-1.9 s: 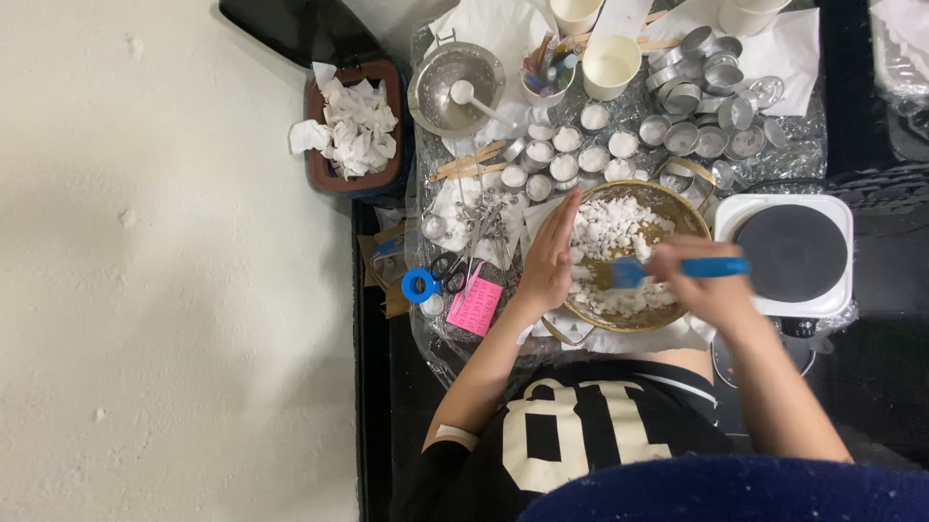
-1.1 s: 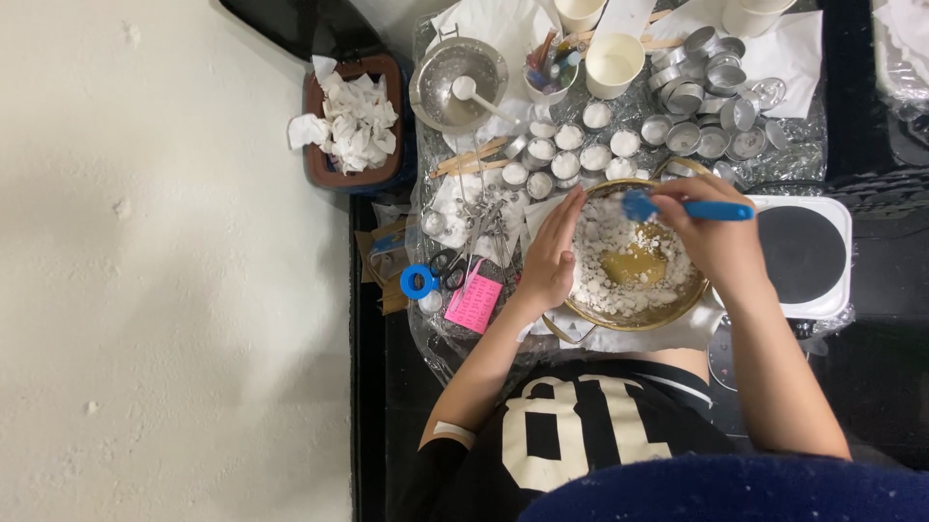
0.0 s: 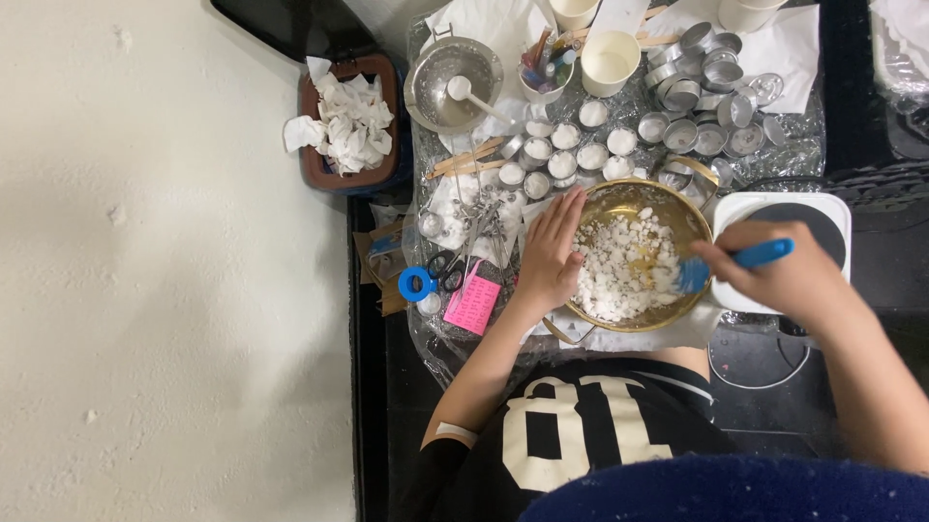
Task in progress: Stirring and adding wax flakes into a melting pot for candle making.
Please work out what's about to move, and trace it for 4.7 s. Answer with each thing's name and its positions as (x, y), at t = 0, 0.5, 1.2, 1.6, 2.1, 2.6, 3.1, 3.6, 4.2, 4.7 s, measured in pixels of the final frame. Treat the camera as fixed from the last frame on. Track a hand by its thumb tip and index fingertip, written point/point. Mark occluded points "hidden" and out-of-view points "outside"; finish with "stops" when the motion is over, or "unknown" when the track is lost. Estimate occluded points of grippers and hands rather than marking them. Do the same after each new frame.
blue silicone spatula: (733, 261) (661, 287) (695, 201) (685, 208) (686, 205) (661, 198) (684, 186) (648, 233) (693, 227) (677, 298)
left hand: (580, 252)/(579, 192) (572, 255)/(578, 191) (570, 248)/(573, 191) (574, 243)/(571, 189) (577, 240)/(567, 187) (604, 261)/(573, 188) (605, 266)/(577, 191) (611, 269)/(576, 193) (568, 251)/(574, 197) (608, 282)/(612, 218)
right hand: (691, 251)/(716, 270) (644, 268)/(632, 282) (691, 171)/(675, 195) (659, 198)/(668, 188) (658, 206)/(655, 199) (636, 200)/(629, 195) (665, 185)/(659, 183) (625, 246)/(616, 244) (665, 229)/(654, 236) (650, 299)/(647, 299)

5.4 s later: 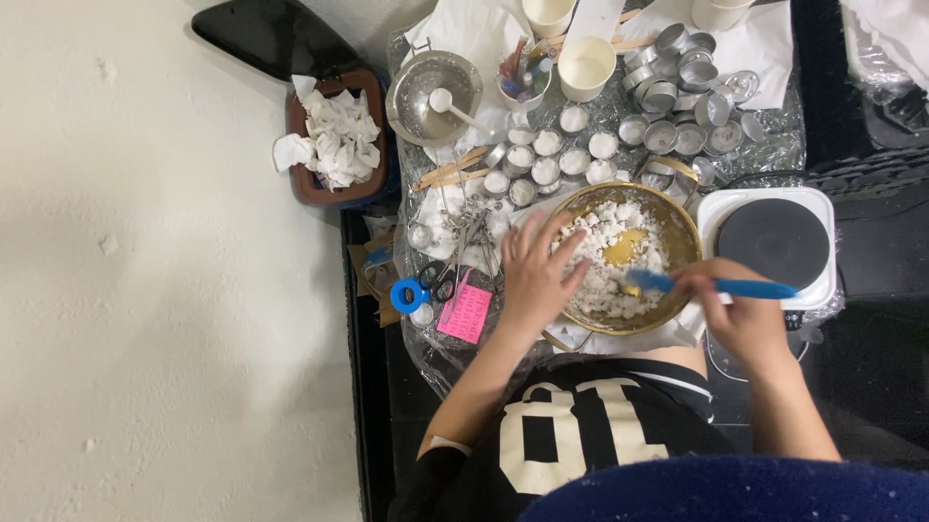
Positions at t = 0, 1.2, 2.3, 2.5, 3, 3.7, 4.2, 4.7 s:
blue silicone spatula: (711, 286) (696, 280) (692, 280) (693, 281) (694, 279) (717, 273) (706, 293) (705, 252)
left hand: (593, 263)/(582, 229) (607, 234)/(602, 218) (606, 257)/(599, 245) (604, 256)/(598, 245) (607, 262)/(599, 247) (601, 270)/(593, 238) (589, 244)/(585, 226) (577, 246)/(584, 221)
right hand: (689, 277)/(680, 284) (676, 273)/(667, 278) (671, 272)/(662, 274) (671, 272)/(663, 275) (672, 270)/(663, 272) (694, 260)/(684, 267) (681, 288)/(676, 298) (689, 248)/(692, 233)

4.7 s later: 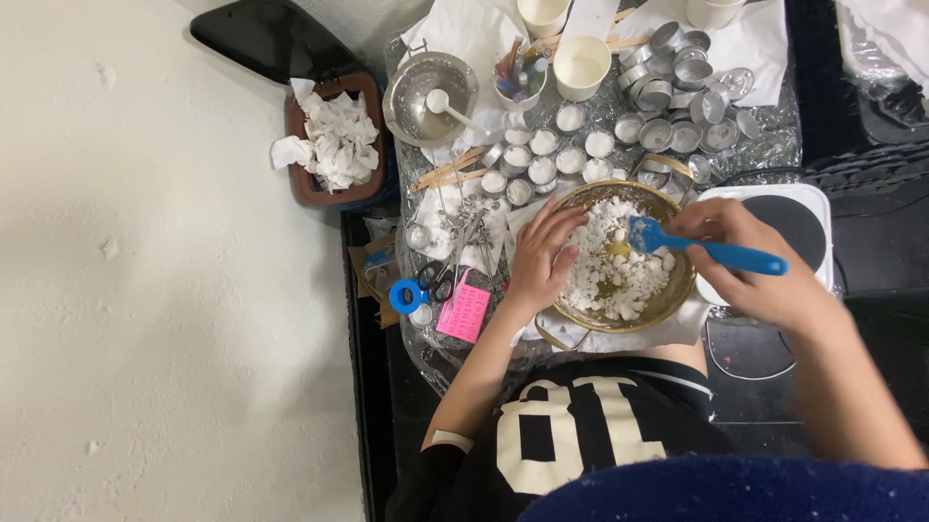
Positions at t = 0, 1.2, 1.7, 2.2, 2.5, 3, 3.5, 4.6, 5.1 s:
blue silicone spatula: (705, 249) (657, 309) (646, 269) (630, 290) (665, 247) (647, 272) (712, 282) (682, 245) (682, 298)
left hand: (577, 245)/(584, 220) (557, 242)/(579, 208) (554, 250)/(577, 209) (557, 254)/(577, 215) (570, 255)/(578, 214) (574, 256)/(583, 213) (561, 257)/(576, 209) (536, 261)/(562, 199) (551, 263)/(569, 204)
right hand: (689, 245)/(692, 230) (638, 311)/(630, 305) (643, 276)/(639, 267) (625, 301)/(614, 293) (662, 251)/(654, 244) (651, 281)/(642, 268) (695, 285)/(686, 281) (673, 237)/(659, 246) (679, 294)/(667, 309)

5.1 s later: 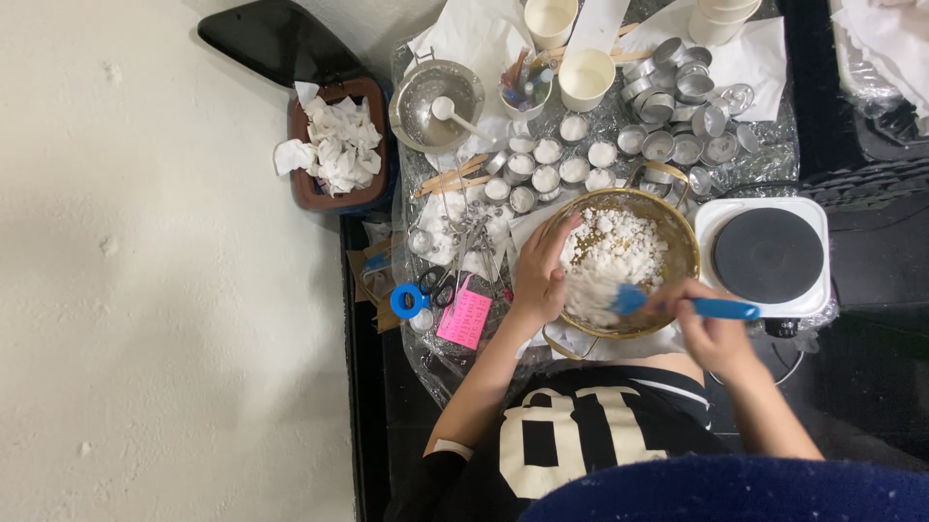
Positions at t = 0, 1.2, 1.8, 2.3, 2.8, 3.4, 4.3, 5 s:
blue silicone spatula: (685, 306) (599, 308) (622, 303) (614, 346) (670, 284) (637, 282) (681, 320) (645, 300)
left hand: (558, 268)/(576, 211) (540, 272)/(565, 209) (544, 269)/(568, 211) (538, 269)/(565, 211) (535, 272)/(566, 210) (528, 276)/(560, 212) (511, 279)/(548, 209) (515, 274)/(545, 208)
right hand: (682, 302)/(670, 317) (589, 339)/(586, 317) (613, 316)/(616, 317) (607, 351)/(606, 355) (675, 273)/(650, 288) (649, 268)/(629, 293) (675, 303)/(661, 324) (655, 291)/(630, 305)

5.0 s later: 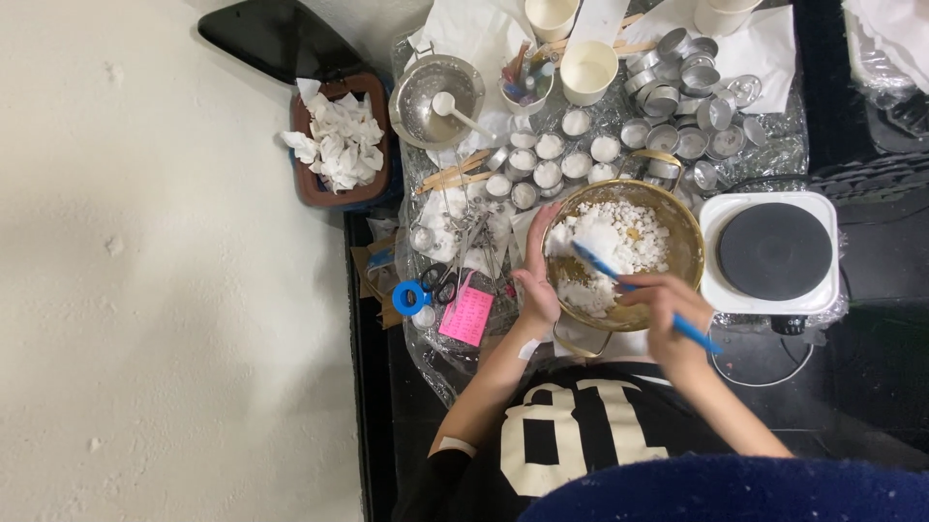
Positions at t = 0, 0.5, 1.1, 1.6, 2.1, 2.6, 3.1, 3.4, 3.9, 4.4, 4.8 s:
blue silicone spatula: (646, 297) (625, 305) (613, 312) (600, 324) (677, 295) (709, 318) (642, 343) (673, 306) (634, 298) (631, 323) (704, 300)
left hand: (514, 271)/(545, 204) (517, 269)/(546, 204) (515, 268)/(543, 205) (516, 271)/(539, 208) (525, 270)/(541, 208) (542, 264)/(552, 209) (553, 264)/(556, 210) (548, 265)/(557, 210) (555, 262)/(568, 214) stops
right hand: (656, 288)/(631, 302) (620, 308)/(612, 317) (603, 305)/(596, 322) (599, 312)/(597, 329) (690, 276)/(660, 293) (699, 300)/(682, 321) (632, 345)/(634, 347) (665, 286)/(659, 314) (619, 296)/(621, 305) (614, 323)/(619, 329) (695, 281)/(672, 306)

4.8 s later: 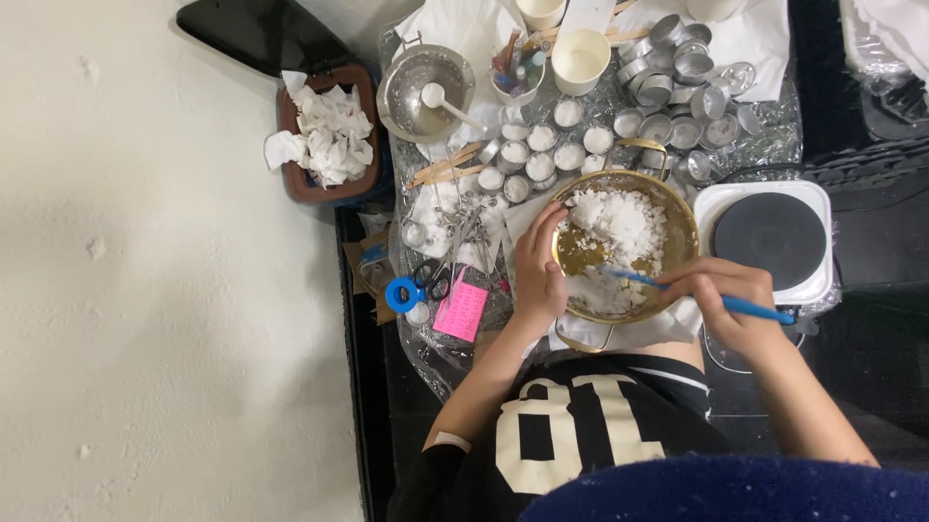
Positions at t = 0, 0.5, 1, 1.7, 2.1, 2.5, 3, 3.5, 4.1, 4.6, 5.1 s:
blue silicone spatula: (697, 294) (691, 317) (712, 297) (665, 322) (642, 291) (656, 326) (688, 287) (664, 313) (724, 298) (671, 236) (635, 258)
left hand: (550, 259)/(561, 209) (552, 257)/(561, 209) (553, 257)/(560, 208) (551, 256)/(560, 209) (545, 262)/(562, 210) (546, 262)/(564, 211) (548, 262)/(562, 213) (551, 259)/(560, 210) (549, 263)/(558, 211) (578, 247)/(559, 210) (565, 243)/(561, 210)
right hand: (688, 275)/(665, 300) (672, 309)/(670, 322) (694, 278)/(684, 306) (647, 322)/(655, 328) (637, 276)/(630, 304) (641, 309)/(640, 328) (678, 261)/(668, 286) (659, 291)/(655, 316) (704, 273)/(694, 287) (657, 221)/(648, 223) (626, 242)/(618, 246)

